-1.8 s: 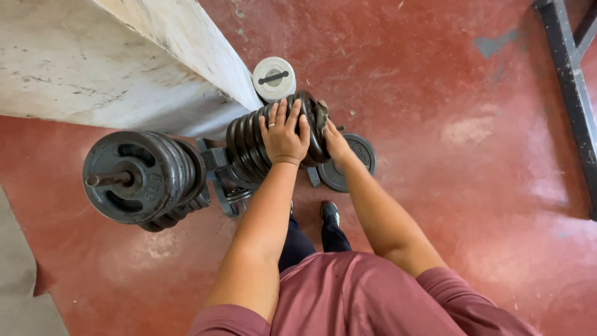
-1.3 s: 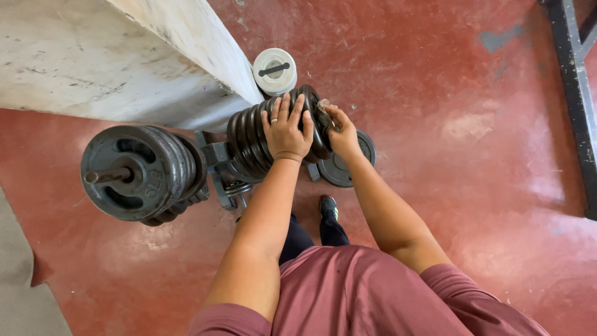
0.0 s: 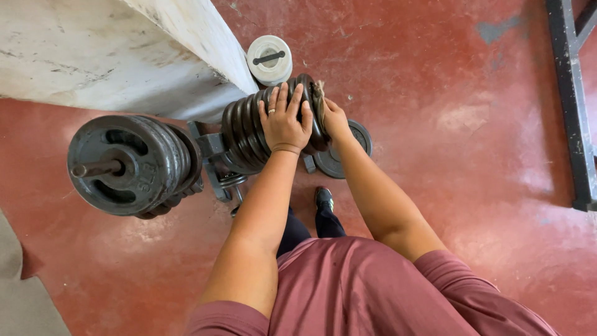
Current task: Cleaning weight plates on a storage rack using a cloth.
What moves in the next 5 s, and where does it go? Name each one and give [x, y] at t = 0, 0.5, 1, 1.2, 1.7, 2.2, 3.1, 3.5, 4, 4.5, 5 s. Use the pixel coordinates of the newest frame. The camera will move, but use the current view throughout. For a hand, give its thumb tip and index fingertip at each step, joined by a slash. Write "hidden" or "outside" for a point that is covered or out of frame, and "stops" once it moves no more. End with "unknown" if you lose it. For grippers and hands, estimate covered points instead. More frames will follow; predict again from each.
olive-tan cleaning cloth: [319, 103] [320, 99] [320, 100] [324, 102] [329, 121] [309, 99] [330, 129] [307, 78] [307, 82] [311, 90] [289, 74]
left hand: [307, 101]/[301, 83] [307, 103]/[302, 84] [307, 103]/[301, 84] [306, 102]/[300, 83] [305, 102]/[300, 83] [300, 101]/[297, 81] [296, 100]/[294, 80] [298, 104]/[295, 84] [298, 103]/[292, 83] [299, 103]/[294, 83] [292, 108]/[281, 83]
right hand: [319, 96]/[319, 96] [321, 100]/[317, 99] [323, 111]/[323, 101] [325, 111]/[321, 107] [333, 130]/[328, 125] [311, 110]/[310, 90] [328, 132]/[329, 132] [312, 85]/[313, 81] [315, 93]/[310, 81] [322, 92]/[314, 84] [301, 82]/[290, 73]

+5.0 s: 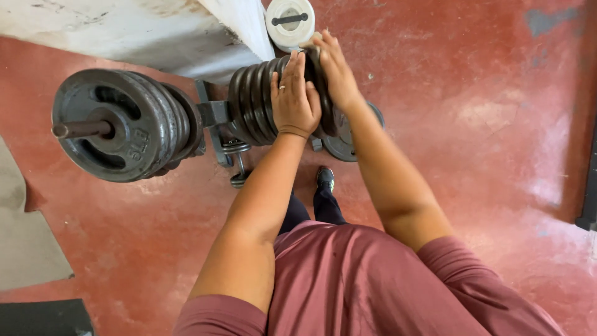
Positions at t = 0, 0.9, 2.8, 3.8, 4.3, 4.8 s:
olive-tan cleaning cloth: [312, 47] [338, 129] [261, 47] [290, 66] [250, 67] [272, 19]
left hand: [309, 86]/[301, 56] [316, 84]/[311, 64] [248, 63]/[245, 44] [239, 68]/[231, 42] [227, 68]/[216, 39] [265, 19]/[265, 19]
right hand: [324, 58]/[312, 45] [342, 131]/[334, 138] [266, 54]/[273, 48] [263, 87]/[262, 63] [261, 44]/[263, 29] [274, 43]/[274, 28]

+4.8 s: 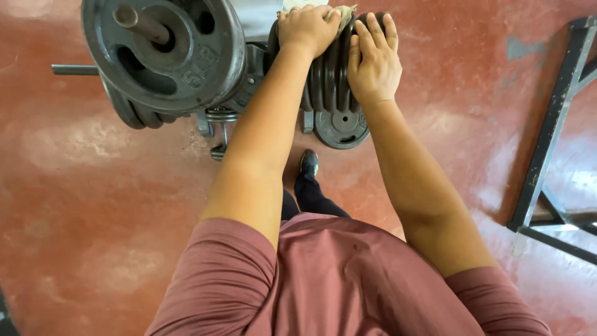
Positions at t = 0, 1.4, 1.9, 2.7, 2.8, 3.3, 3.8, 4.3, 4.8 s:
olive-tan cleaning cloth: [340, 16] [296, 58] [307, 39] [305, 47] [305, 43] [313, 25] [313, 55] [308, 42] [297, 73]
left hand: [336, 14]/[329, 14] [323, 84]/[306, 56] [333, 50]/[316, 20] [332, 62]/[327, 34] [332, 58]/[326, 31] [335, 30]/[328, 21] [327, 83]/[324, 55] [339, 30]/[328, 12] [326, 84]/[320, 58]
right hand: [356, 37]/[358, 23] [356, 9]/[360, 12] [364, 17]/[363, 5] [342, 30]/[341, 19] [342, 28]/[341, 18] [352, 10]/[359, 17] [373, 18]/[373, 9] stops

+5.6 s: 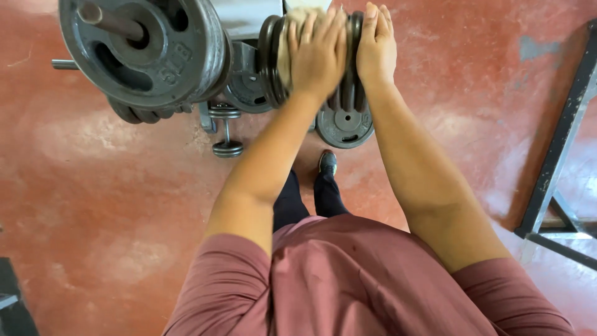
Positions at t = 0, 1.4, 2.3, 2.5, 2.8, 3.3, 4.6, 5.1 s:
olive-tan cleaning cloth: [303, 42] [340, 86] [336, 57] [339, 34] [338, 86] [332, 94] [327, 69] [324, 21]
left hand: [344, 37]/[340, 15] [295, 38]/[289, 19] [292, 43]/[289, 29] [291, 42]/[289, 28] [291, 41]/[288, 27] [289, 41]/[288, 29] [278, 7]/[277, 2] [272, 2]/[274, 2]
right hand: [370, 13]/[368, 6] [331, 104]/[343, 78] [336, 76]/[353, 49] [339, 42]/[357, 21] [331, 102]/[351, 79] [326, 100]/[346, 80] [297, 90]/[298, 59] [288, 17]/[300, 1]

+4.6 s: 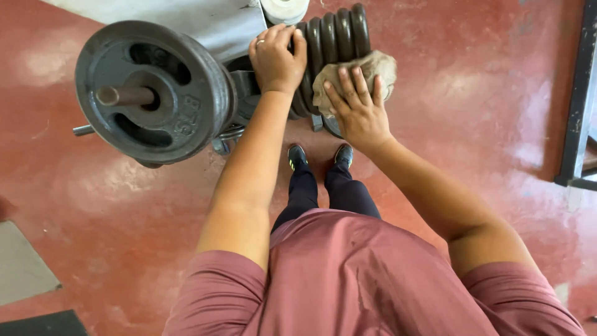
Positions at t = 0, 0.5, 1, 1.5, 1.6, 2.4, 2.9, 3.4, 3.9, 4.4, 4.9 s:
olive-tan cleaning cloth: [356, 80] [346, 37] [340, 42] [322, 52] [315, 39] [312, 50] [303, 57] [297, 70] [304, 104] [323, 60] [318, 66]
left hand: [298, 35]/[295, 30] [291, 33]/[292, 31] [280, 33]/[287, 12] [274, 112]/[271, 92] [275, 111]/[273, 93] [272, 111]/[273, 96] [271, 117]/[272, 104] [273, 117]/[276, 106] [272, 116]/[277, 107] [271, 109]/[278, 101] [277, 98]/[285, 90]
right hand: [331, 107]/[327, 79] [311, 44]/[318, 25] [290, 53]/[298, 26] [281, 71]/[282, 43] [271, 54]/[278, 26] [293, 75]/[286, 38] [265, 90]/[269, 53] [279, 102]/[280, 54] [313, 119]/[296, 89] [295, 73]/[293, 43] [299, 89]/[296, 48]

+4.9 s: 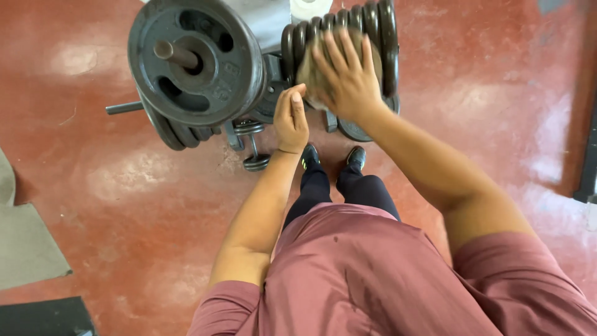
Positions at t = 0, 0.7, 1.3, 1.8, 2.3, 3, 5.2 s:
olive-tan cleaning cloth: [338, 65] [369, 48] [364, 28] [366, 26] [380, 52] [374, 70] [358, 4]
left hand: [297, 97]/[304, 88] [347, 70]/[343, 42] [350, 25]/[344, 10] outside outside/[343, 4] [330, 1]/outside [354, 3]/[341, 3]
right hand: [318, 88]/[317, 47] [367, 45]/[375, 16] [371, 7]/outside [378, 2]/outside [382, 52]/[384, 19] [377, 86]/[377, 63] [387, 11]/outside

